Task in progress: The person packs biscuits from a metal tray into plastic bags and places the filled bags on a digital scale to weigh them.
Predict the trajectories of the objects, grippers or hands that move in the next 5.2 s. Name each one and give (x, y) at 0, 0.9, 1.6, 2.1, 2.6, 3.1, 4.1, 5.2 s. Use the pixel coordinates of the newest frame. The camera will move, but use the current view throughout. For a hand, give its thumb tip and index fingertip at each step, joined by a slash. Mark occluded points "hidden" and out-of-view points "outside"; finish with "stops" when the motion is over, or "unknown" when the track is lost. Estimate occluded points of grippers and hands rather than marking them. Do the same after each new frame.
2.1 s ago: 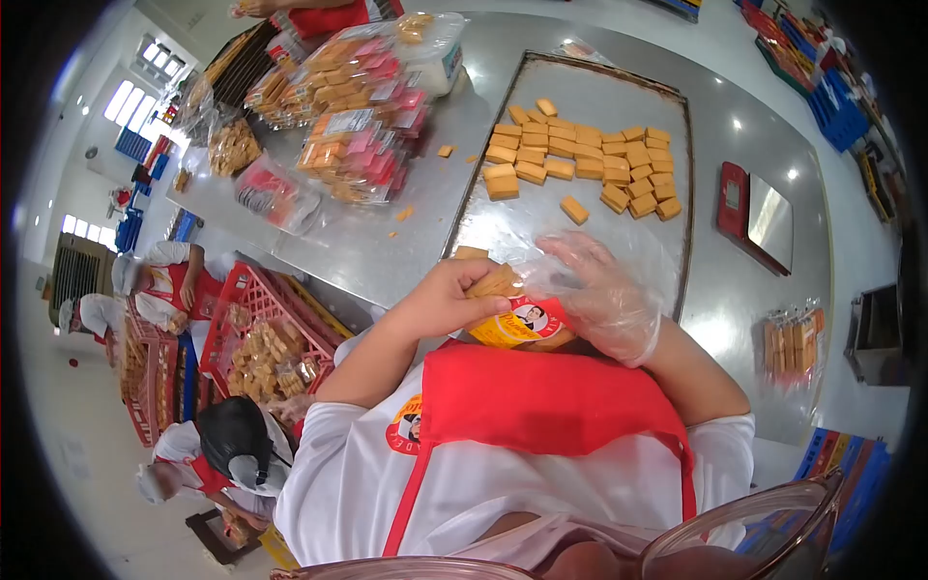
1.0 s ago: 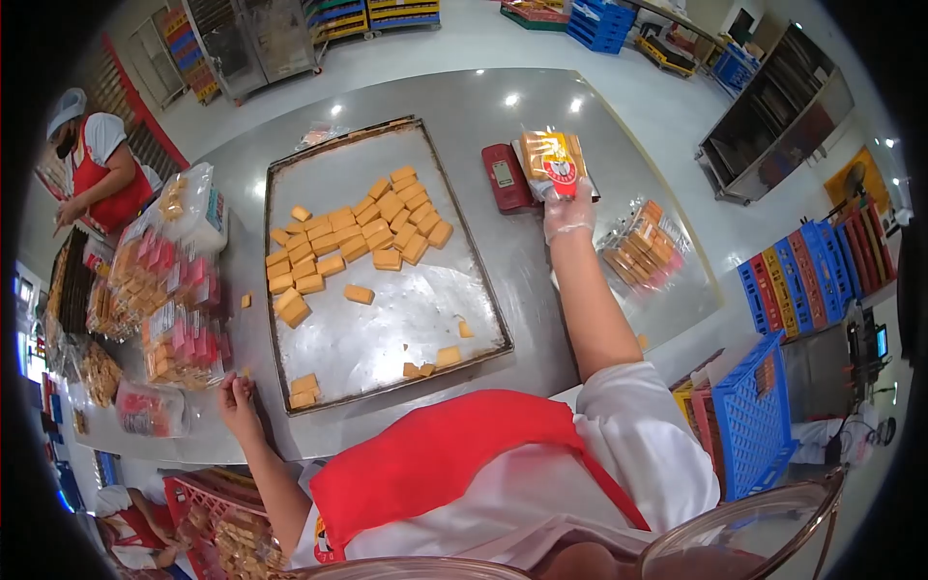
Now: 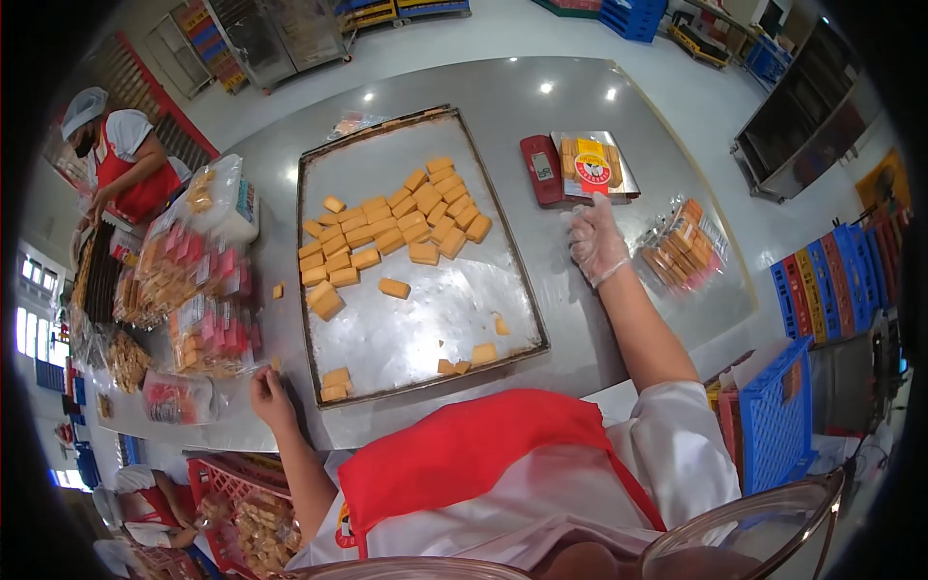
filled biscuit bag with yellow and red label: (590, 165) (371, 370) (173, 334) (184, 334) stops
stack of biscuits: hidden hidden hidden hidden (369, 306) (340, 330) (333, 299) (341, 276)
left hand: (269, 372)/(269, 369) (367, 388)/(315, 312) (177, 331)/(141, 309) (156, 324)/(130, 316) (279, 373)/(279, 370) (270, 370)/(272, 369) (267, 367)/(269, 366) (159, 413)/(158, 422)
right hand: (603, 197)/(585, 211) (369, 373)/(383, 373) (462, 320)/(449, 299) (462, 289)/(455, 271) (372, 309)/(375, 298) (353, 336)/(343, 325) (342, 311)/(329, 289) (356, 313)/(332, 240)

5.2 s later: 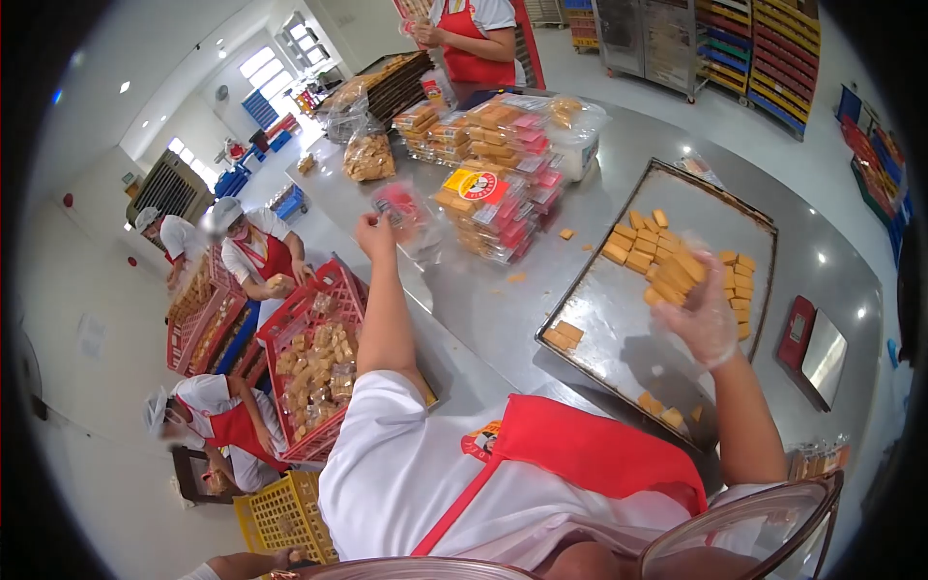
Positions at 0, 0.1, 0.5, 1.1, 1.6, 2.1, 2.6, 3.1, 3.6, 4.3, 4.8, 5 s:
clear plastic bag with nutrition label: (402, 215) (404, 215) (390, 203) (510, 328) (500, 322) (602, 355) (605, 351) (630, 350) (644, 280) (617, 260) (649, 337) (643, 344)
stack of biscuits: (674, 278) (706, 285) (747, 319) (738, 336) (733, 338) (650, 329) (617, 354) (625, 311) (631, 265) (586, 240) (605, 336) (606, 345)
left hand: (382, 212)/(372, 216) (377, 208)/(374, 213) (342, 189)/(344, 188) (520, 299)/(521, 287) (507, 316)/(504, 317) (593, 342)/(593, 342) (620, 321)/(617, 324) (637, 317)/(634, 320) (575, 275)/(560, 239) (598, 276)/(625, 247) (593, 346)/(614, 318) (604, 360)/(613, 338)
right hand: (661, 310)/(688, 251) (689, 317)/(721, 259) (732, 342)/(766, 295) (723, 358)/(759, 314) (715, 368)/(751, 320) (644, 359)/(657, 313) (626, 381)/(593, 363) (606, 360)/(590, 342) (626, 289)/(612, 259) (592, 305)/(603, 250) (635, 365)/(626, 316) (630, 364)/(623, 328)

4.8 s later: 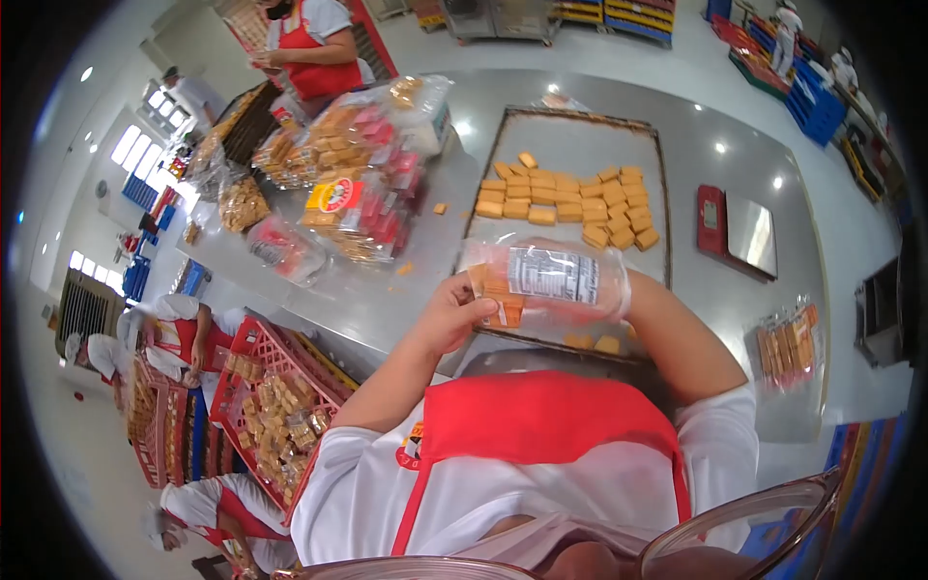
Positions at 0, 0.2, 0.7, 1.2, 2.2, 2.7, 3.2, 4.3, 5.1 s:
clear plastic bag with nutrition label: (539, 278) (539, 287) (534, 304) (394, 284) (386, 289) (480, 326) (531, 331) (524, 330) (493, 310)
stack of biscuits: (493, 294) (501, 302) (488, 302) (396, 290) (394, 301) (447, 319) hidden hidden hidden
stack of biscuits: hidden hidden hidden (583, 239) (578, 249) (573, 242) (531, 260) (531, 267) (546, 266)
left hand: (485, 308)/(503, 273) (505, 317)/(510, 292) (484, 295)/(491, 280) (369, 283)/(388, 270) (372, 293)/(391, 276) (458, 340)/(458, 316) (511, 335)/(510, 320) (508, 333)/(509, 321) (480, 317)/(480, 301)
right hand: (533, 312)/(502, 267) (530, 312)/(511, 279) (526, 325)/(509, 295) (598, 246)/(602, 243) (582, 257)/(579, 239) (573, 258)/(574, 233) (535, 277)/(532, 247) (537, 285)/(534, 255) (552, 278)/(547, 251)

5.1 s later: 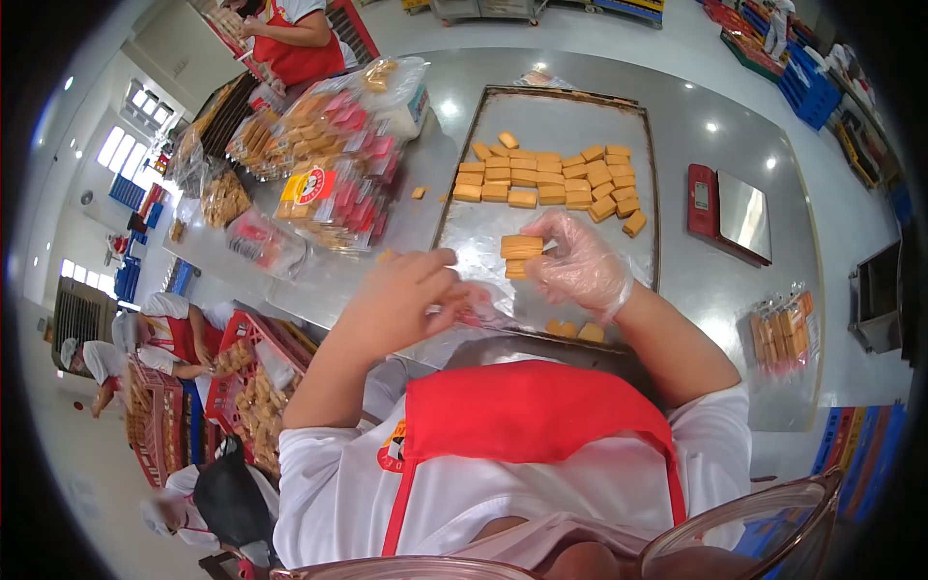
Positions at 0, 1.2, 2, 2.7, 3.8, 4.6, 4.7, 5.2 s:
clear plastic bag with nutrition label: (467, 302) (403, 239) (370, 281) (370, 276) (383, 270) (454, 251) (446, 238) (482, 267)
stack of biscuits: hidden (400, 269) (375, 294) (376, 293) (385, 291) (431, 280) (429, 276) hidden
stack of biscuits: (522, 254) (582, 218) (538, 130) (517, 115) (538, 236) (524, 222) (519, 229) (515, 270)
left hand: (453, 309)/(452, 293) (354, 243)/(390, 241) (353, 279)/(368, 272) (353, 270)/(368, 267) (358, 263)/(383, 251) (397, 241)/(420, 233) (391, 241)/(415, 231) (427, 265)/(435, 251)
right hand: (529, 266)/(523, 238) (591, 236)/(585, 208) (541, 145)/(547, 120) (522, 123)/(522, 103) (557, 242)/(550, 218) (534, 234)/(534, 201) (529, 248)/(525, 213) (512, 288)/(501, 259)

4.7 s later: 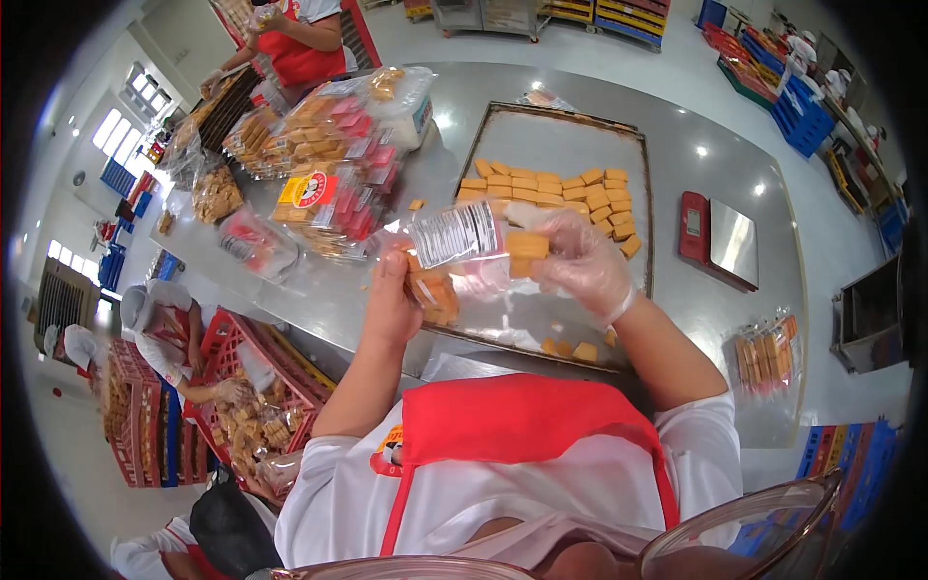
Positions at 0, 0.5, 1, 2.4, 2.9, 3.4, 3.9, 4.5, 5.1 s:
clear plastic bag with nutrition label: (451, 254) (487, 285) (513, 318) (504, 316) (504, 303) (513, 359) (514, 369) (520, 316) (481, 299)
stack of biscuits: (528, 251) (521, 290) (515, 328) hidden hidden hidden hidden hidden hidden
left hand: (397, 254)/(420, 245) (430, 280)/(438, 266) (491, 337)/(497, 307) (480, 313)/(480, 269) (478, 317)/(472, 271) (497, 367)/(489, 357) (516, 379)/(500, 368) (491, 332)/(476, 258) (465, 319)/(436, 245)
right hand: (536, 269)/(534, 235) (517, 307)/(506, 278) (533, 318)/(517, 305) (532, 341)/(499, 307) (524, 326)/(494, 288) (523, 380)/(514, 374) (516, 409)/(519, 378) (572, 307)/(537, 291) (525, 300)/(499, 289)

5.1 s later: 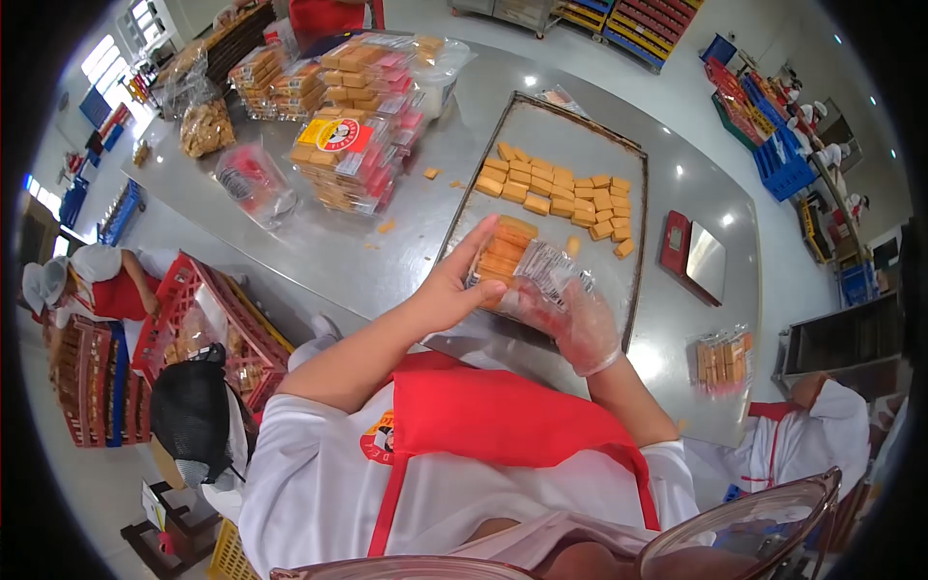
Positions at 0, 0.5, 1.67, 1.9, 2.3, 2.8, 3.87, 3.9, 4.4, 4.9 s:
clear plastic bag with nutrition label: (525, 271) (473, 261) (387, 257) (388, 256) (392, 257) (393, 257) stops
small stack of biscuits: hidden hidden (550, 217) (552, 228) (574, 205) (571, 248) (575, 229) (581, 226) (561, 234) (596, 256)
left hand: (502, 288)/(487, 215) (459, 257)/(453, 202) (373, 236)/(400, 214) (370, 238)/(401, 217) (370, 244)/(400, 221) (378, 239)/(400, 218) (375, 237)/(397, 217) stops
right hand: (574, 277)/(541, 265) (503, 264)/(485, 256) (545, 225)/(557, 216) (548, 237)/(562, 229) (569, 212)/(580, 210) (567, 258)/(579, 245) (574, 238)/(585, 228) (578, 236)/(590, 227) (552, 247)/(567, 229) (596, 267)/(608, 247)

